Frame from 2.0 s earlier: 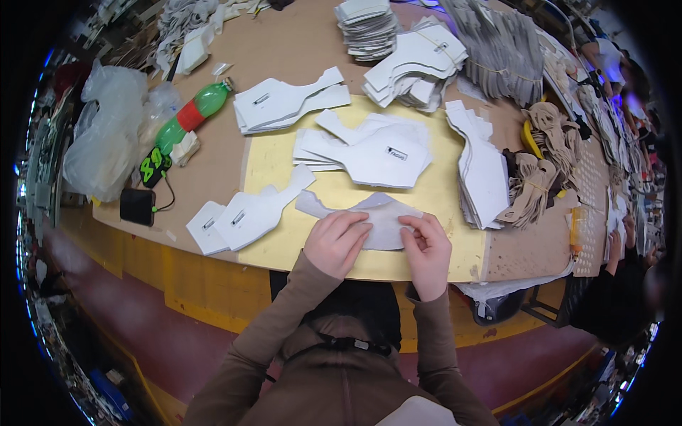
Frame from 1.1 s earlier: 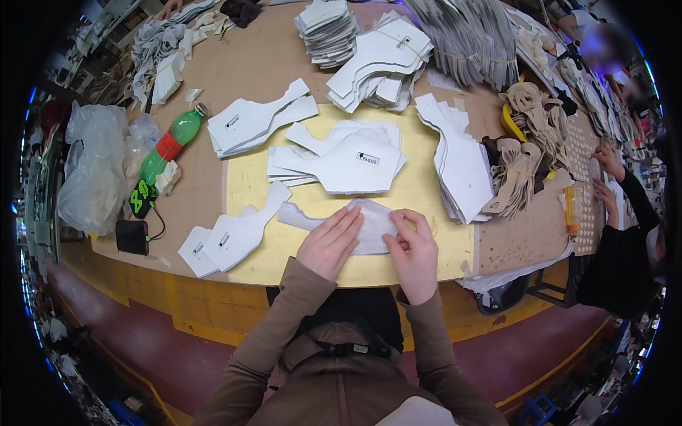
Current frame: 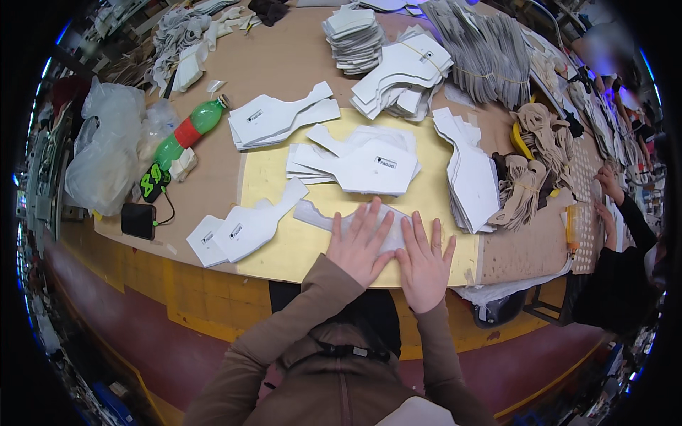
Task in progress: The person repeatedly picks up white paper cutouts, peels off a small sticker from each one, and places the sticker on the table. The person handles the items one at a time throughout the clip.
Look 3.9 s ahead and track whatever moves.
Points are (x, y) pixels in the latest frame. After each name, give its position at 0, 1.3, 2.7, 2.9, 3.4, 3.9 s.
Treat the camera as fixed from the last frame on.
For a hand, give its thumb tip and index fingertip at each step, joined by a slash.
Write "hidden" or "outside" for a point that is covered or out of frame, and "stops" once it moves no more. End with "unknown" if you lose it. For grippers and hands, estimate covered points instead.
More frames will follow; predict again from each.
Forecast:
white shoe-tongue cutout: (384, 228) (261, 120) stops
white shoe-tongue cutout: (247, 229) (252, 228) (361, 283) (357, 283) (362, 270) (361, 252)
left hand: (391, 257)/(387, 213) (243, 239)/(211, 214) (332, 261)/(342, 249) (328, 261)/(338, 248) (341, 253)/(345, 238) (342, 259)/(342, 244)
right hand: (401, 248)/(411, 221) (424, 248)/(424, 235) (524, 247)/(528, 229) (546, 255)/(555, 244) (392, 272)/(397, 233) (374, 261)/(374, 239)

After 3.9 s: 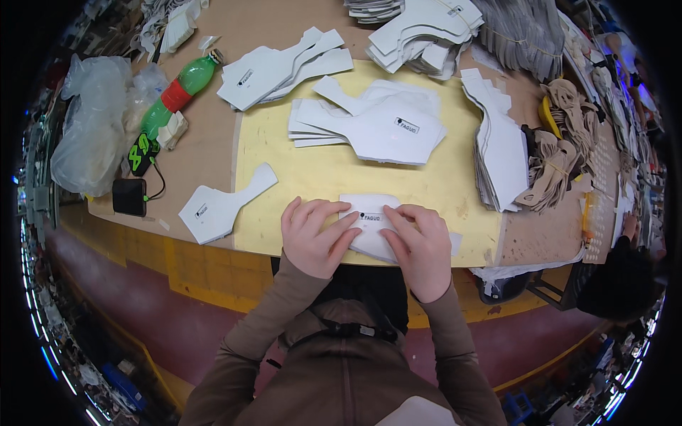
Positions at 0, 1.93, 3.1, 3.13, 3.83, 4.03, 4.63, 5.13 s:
white shoe-tongue cutout: (376, 227) (265, 68) stops
white shoe-tongue cutout: (212, 212) (212, 212) (352, 227) (353, 228) (353, 229) (353, 227) (376, 247) (356, 249)
small FAGUO logo label: (201, 209) (201, 209) (347, 220) (348, 221) (351, 224) (349, 222) hidden hidden
left hand: (352, 231)/(353, 215) (205, 184)/(180, 163) (336, 235)/(333, 213) (337, 234)/(334, 213) (332, 230)/(318, 207) (329, 234)/(321, 211) (356, 285)/(362, 275) (330, 285)/(333, 280)
right hand: (388, 235)/(389, 211) (516, 239)/(517, 227) (369, 233)/(365, 211) (367, 231)/(362, 209) (369, 230)/(360, 204) (364, 238)/(358, 216) (371, 288)/(371, 282) (345, 283)/(350, 278)

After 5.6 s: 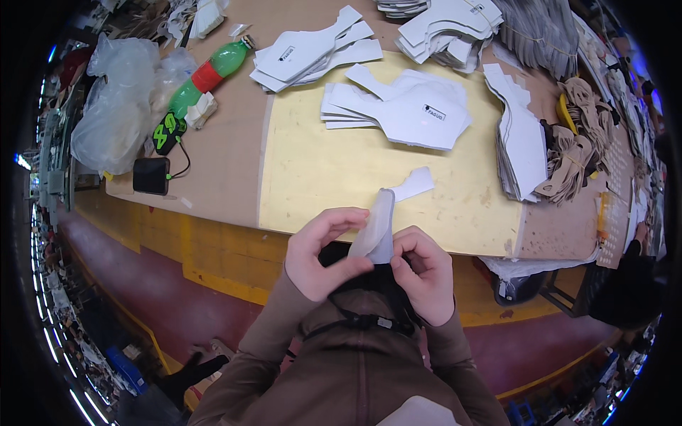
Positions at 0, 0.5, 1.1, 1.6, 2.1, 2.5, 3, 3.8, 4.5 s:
white shoe-tongue cutout: (377, 231) (379, 233) (385, 237) (385, 240) (390, 209) (385, 211) stops
small FAGUO logo label: hidden (373, 240) (392, 245) (404, 249) (396, 217) (389, 217) stops
left hand: (370, 255)/(361, 229) (353, 222)/(355, 220) (355, 193)/(353, 195) (321, 165)/(319, 169) (393, 254)/(399, 239) (387, 250)/(390, 231) (377, 250)/(383, 235) (378, 255)/(381, 247) (375, 253)/(377, 241)
right hand: (386, 261)/(391, 255) (380, 264)/(386, 265) (405, 274)/(413, 281) (418, 282)/(427, 289) (409, 255)/(402, 237) (405, 253)/(391, 234) (394, 257)/(390, 251) (396, 259)/(397, 249) (393, 260)/(391, 250)

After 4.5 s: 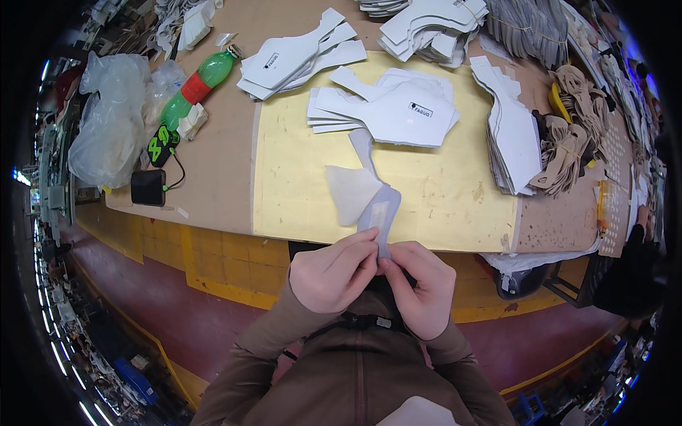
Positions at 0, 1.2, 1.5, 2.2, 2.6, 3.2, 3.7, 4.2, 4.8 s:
white shoe-tongue cutout: (375, 212) (373, 210) (377, 210) (380, 214) (439, 275) (546, 300) (565, 309) (487, 262) (398, 232)
small FAGUO logo label: (378, 218) (374, 215) (378, 214) (379, 214) (401, 244) (382, 206) (382, 206) (382, 206) hidden
left hand: (367, 255)/(368, 243) (364, 251)/(364, 246) (365, 245)/(362, 240) (365, 239)/(365, 234) (370, 226)/(377, 226) (355, 204)/(345, 180) (395, 263)/(398, 217) (401, 259)/(393, 211) (371, 232)/(354, 189)
right hand: (386, 261)/(383, 251) (385, 262)/(379, 249) (385, 259)/(375, 249) (383, 261)/(381, 252) (480, 292)/(479, 287) (565, 316)/(574, 290) (590, 289)/(585, 271) (505, 240)/(506, 218) (421, 224)/(418, 210)

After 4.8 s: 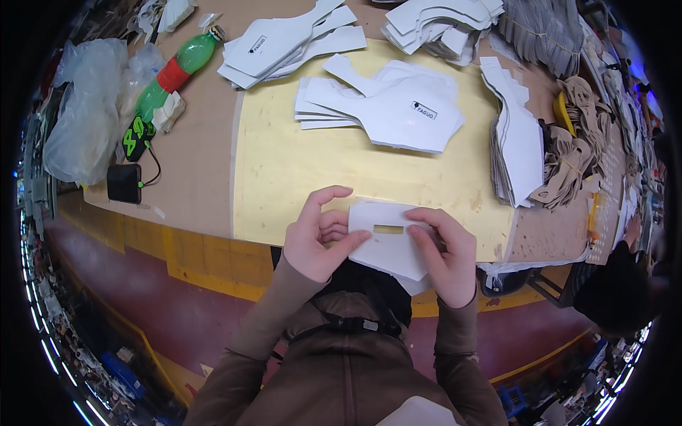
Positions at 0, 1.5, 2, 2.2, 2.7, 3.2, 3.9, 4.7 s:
white shoe-tongue cutout: (390, 241) (381, 228) stops
left hand: (361, 239)/(344, 192) (352, 222)/(345, 215) (352, 222)/(345, 215) (350, 224)/(352, 212) (347, 224)/(377, 214) (347, 225)/(375, 215) (346, 223)/(356, 213) (355, 222)/(356, 208)
right hand: (415, 232)/(413, 218) (400, 227)/(403, 218) (398, 226)/(400, 217) (398, 223)/(401, 213) (400, 222)/(401, 213) (398, 227)/(398, 215) (398, 234)/(389, 223) unknown

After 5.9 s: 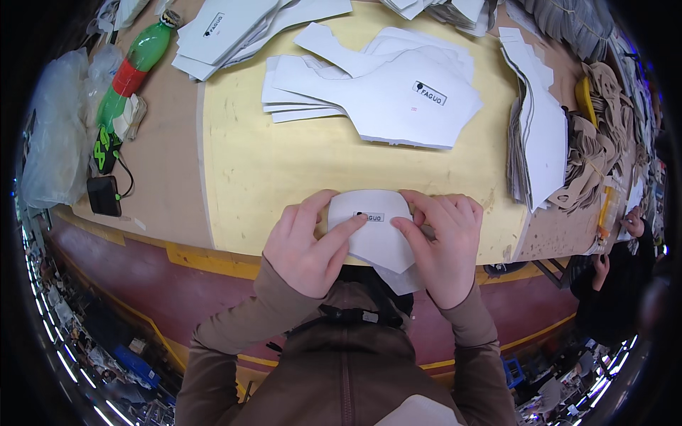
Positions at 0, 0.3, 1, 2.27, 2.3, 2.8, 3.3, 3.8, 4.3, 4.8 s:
white shoe-tongue cutout: (376, 231) (376, 232) (374, 230) (378, 235) (378, 235) (377, 230) (380, 230) (378, 230) (371, 232) (377, 260)
small FAGUO logo label: (370, 217) (371, 217) (369, 216) (368, 220) (369, 220) (368, 216) (370, 215) (370, 216) (364, 217) (370, 245)
left hand: (334, 239)/(359, 218) (335, 237)/(358, 217) (338, 229)/(340, 213) (338, 251)/(368, 227) (338, 251)/(369, 226) (340, 255)/(363, 233) (332, 253)/(366, 226) (348, 241)/(366, 218) (338, 225)/(333, 188) (350, 244)/(320, 160)
right hand: (401, 222)/(407, 198) (402, 221)/(406, 196) (405, 232)/(399, 213) (403, 238)/(395, 219) (402, 239)/(394, 220) (399, 242)/(381, 208) (411, 229)/(406, 202) (406, 228)/(414, 209) (399, 228)/(407, 215) (405, 246)/(408, 236)

